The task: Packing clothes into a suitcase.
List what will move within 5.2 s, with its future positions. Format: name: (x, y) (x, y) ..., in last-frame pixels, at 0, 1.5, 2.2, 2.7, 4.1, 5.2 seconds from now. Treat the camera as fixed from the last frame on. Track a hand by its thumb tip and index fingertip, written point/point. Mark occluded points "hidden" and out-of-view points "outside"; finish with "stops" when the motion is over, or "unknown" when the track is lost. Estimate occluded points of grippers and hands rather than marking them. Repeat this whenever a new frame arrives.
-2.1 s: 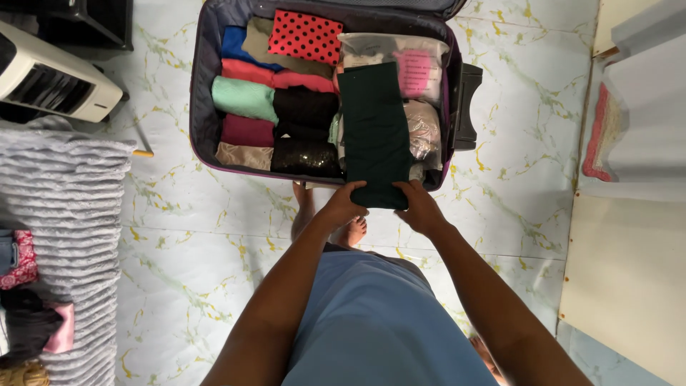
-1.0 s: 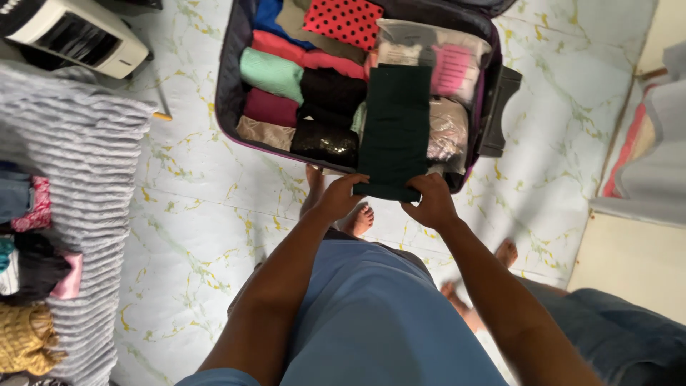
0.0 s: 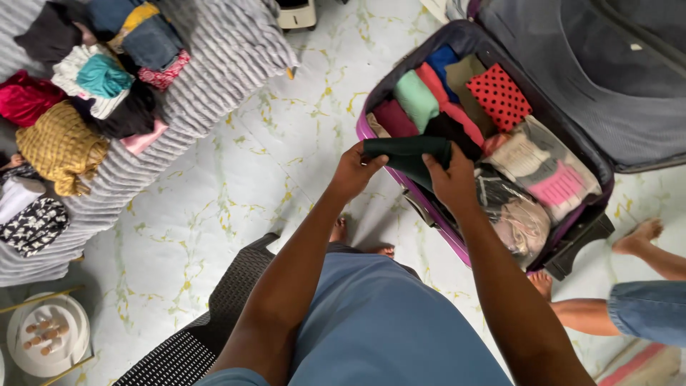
dark green garment: (407, 157) (379, 180) (371, 180) (365, 164) outside (466, 132)
left hand: (386, 158)/(383, 151) (360, 173)/(365, 179) (355, 185)/(355, 203) (347, 169)/(348, 179) outside (471, 180)/(459, 172)
right hand: (425, 155)/(430, 152) (396, 185)/(391, 174) (389, 168)/(388, 170) (383, 157)/(382, 159) outside (499, 180)/(496, 170)

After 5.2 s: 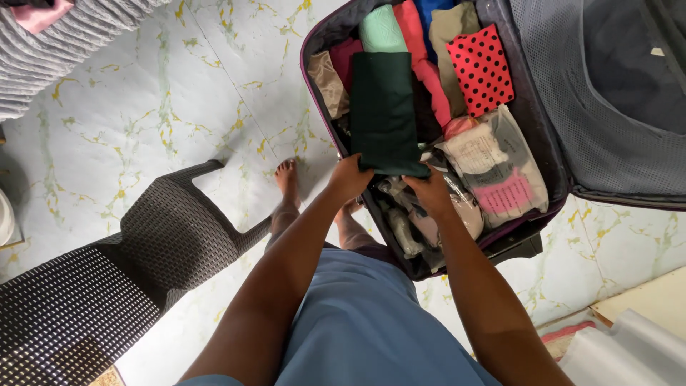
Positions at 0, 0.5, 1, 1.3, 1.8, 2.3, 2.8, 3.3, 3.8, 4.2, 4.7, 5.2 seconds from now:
dark green garment: (384, 115) (383, 124) (381, 124) (381, 125) (376, 127) (382, 131) (382, 140) (382, 142) (382, 139) (384, 142) stops
left hand: (373, 171)/(366, 158) (371, 164)/(364, 177) (365, 168)/(345, 167) (368, 170)/(360, 158) (362, 190)/(364, 170) (373, 176)/(364, 165) (366, 166)/(350, 174) (366, 166)/(350, 152) (360, 183)/(368, 159) (370, 175)/(366, 155) (378, 149)/(352, 147) (374, 146)/(346, 137)
right hand: (403, 177)/(405, 166) (405, 166)/(402, 169) (398, 166)/(403, 169) (397, 168)/(402, 175) (400, 173)/(415, 157) (405, 185)/(410, 169) (398, 172)/(398, 175) (393, 177)/(413, 175) (395, 174)/(414, 173) (386, 189)/(395, 162) (384, 170)/(392, 172) (386, 162)/(394, 169)

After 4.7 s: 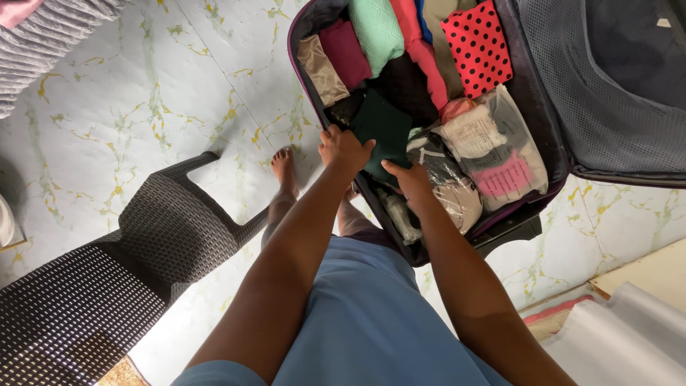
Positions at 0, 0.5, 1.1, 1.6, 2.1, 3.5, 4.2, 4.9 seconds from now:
dark green garment: (382, 137) (381, 139) (373, 156) (375, 154) (377, 156) (416, 53) outside outside
left hand: (375, 144)/(349, 142) (371, 140)/(342, 131) (359, 189)/(364, 149) (357, 168)/(362, 140) (382, 136)/(349, 130) (423, 9)/(414, 15) outside outside
right hand: (383, 164)/(392, 165) (384, 156)/(394, 161) (383, 170)/(383, 183) (369, 186)/(390, 156) (386, 162)/(392, 162) (430, 47)/(439, 50) outside outside

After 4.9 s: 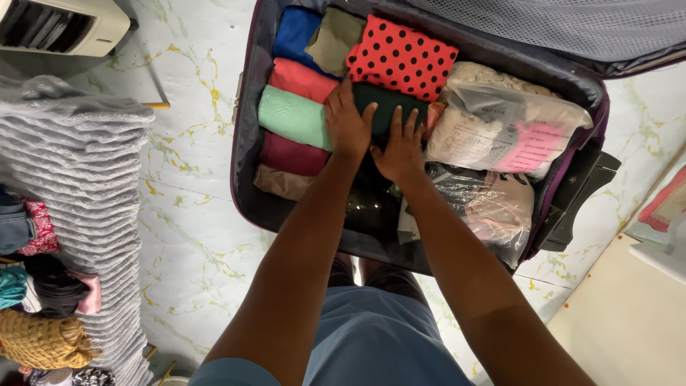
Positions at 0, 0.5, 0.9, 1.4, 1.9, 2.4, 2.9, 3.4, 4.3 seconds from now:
dark green garment: (388, 110) (381, 108) (392, 142) (392, 142) (392, 142) (392, 142) hidden hidden hidden
left hand: (373, 102)/(347, 76) (353, 127)/(363, 101) (333, 162)/(333, 138) (266, 311)/(252, 295) outside/(243, 377) outside/(171, 385) (76, 354)/(64, 347) outside outside
right hand: (371, 151)/(401, 106) (372, 147)/(397, 101) (364, 164)/(379, 136) (319, 268)/(321, 250) (307, 328)/(309, 314) (239, 329)/(245, 318) (126, 285)/(135, 275) (27, 236)/(38, 232) outside

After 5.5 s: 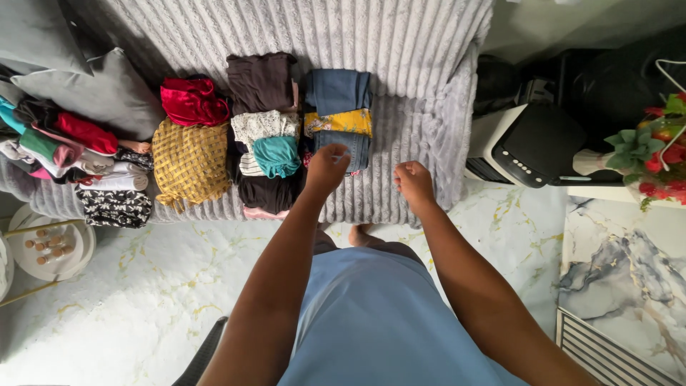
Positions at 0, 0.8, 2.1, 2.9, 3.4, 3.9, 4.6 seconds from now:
folded denim shorts with pale seams: hidden hidden hidden hidden (376, 203) (496, 274) (547, 272)
folded dark denim shorts: (348, 150) (348, 150) (342, 143) (401, 205) (414, 222) (439, 245) (460, 244)
left hand: (348, 157)/(344, 150) (284, 115)/(270, 97) (315, 142)/(311, 129) (365, 196)/(357, 197) (366, 206)/(389, 204) (479, 298)/(491, 264) (514, 276)/(545, 252)
right hand: (397, 167)/(396, 169) (314, 112)/(315, 123) (338, 118)/(347, 134) (411, 210)/(409, 198) (443, 257)/(428, 234) (502, 269)/(486, 253) (546, 275)/(539, 260)

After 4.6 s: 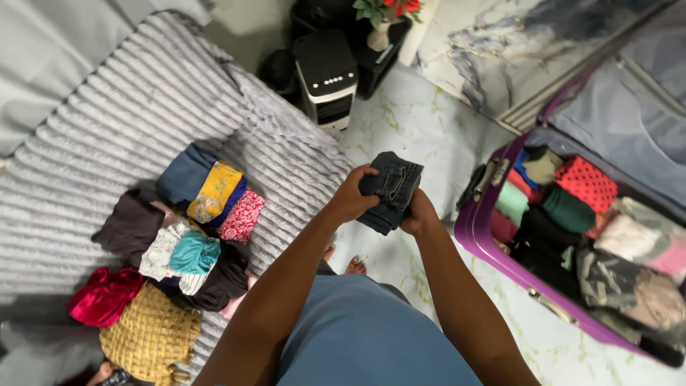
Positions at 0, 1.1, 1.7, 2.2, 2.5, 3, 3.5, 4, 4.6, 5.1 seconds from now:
folded denim shorts with pale seams: (388, 182) (399, 192) (466, 238) (541, 273) (567, 268) (613, 249) (637, 241) (684, 237) outside outside
folded dark denim shorts: (384, 211) (378, 210) (451, 262) (532, 305) (573, 316) (614, 303) (660, 283) outside outside (660, 270)
left hand: (376, 201)/(377, 173) (373, 198)/(404, 173) (449, 265)/(469, 213) (521, 276)/(535, 261) (562, 281)/(546, 279) (614, 260)/(602, 271) (643, 251)/(630, 258) (684, 227)/(681, 240) outside/(682, 224) outside/(685, 238)
right hand: (401, 183)/(389, 179) (414, 200)/(409, 191) (484, 253)/(474, 240) (552, 306)/(546, 297) (589, 329)/(574, 310) (629, 322)/(608, 303) (665, 268)/(663, 295) (685, 262)/(669, 254) outside/(669, 258) (661, 273)/(649, 265)

